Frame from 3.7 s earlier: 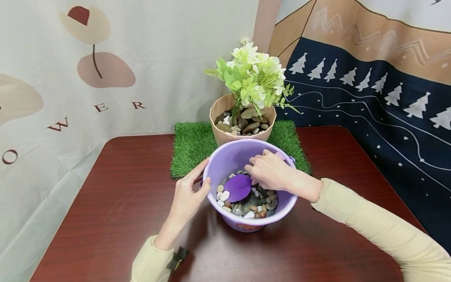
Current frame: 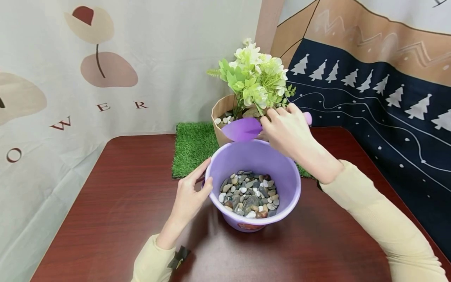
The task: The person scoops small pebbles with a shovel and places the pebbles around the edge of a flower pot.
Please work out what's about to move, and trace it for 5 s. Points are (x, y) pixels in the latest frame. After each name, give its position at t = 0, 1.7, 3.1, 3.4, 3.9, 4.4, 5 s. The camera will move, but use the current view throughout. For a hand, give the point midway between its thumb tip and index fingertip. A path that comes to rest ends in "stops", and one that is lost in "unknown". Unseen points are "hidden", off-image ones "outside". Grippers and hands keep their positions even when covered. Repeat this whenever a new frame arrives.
purple toy shovel: (252, 128) hidden (250, 191) (249, 193) (248, 190) (251, 187) (256, 183)
bunch of gray and white pebbles: hidden hidden hidden hidden (233, 205) (233, 201) (234, 192)

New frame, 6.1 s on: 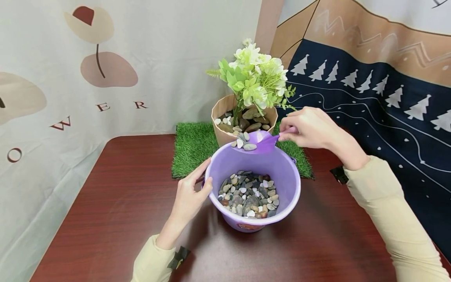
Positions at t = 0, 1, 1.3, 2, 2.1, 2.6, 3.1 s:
purple toy shovel: (266, 142) (244, 118) (241, 117) (241, 120) (243, 121) (255, 153) (257, 178)
bunch of gray and white pebbles: (243, 142) (228, 117) stops
right hand: (275, 137) (249, 115) (246, 113) (253, 122) (254, 123) (269, 145) (266, 169)

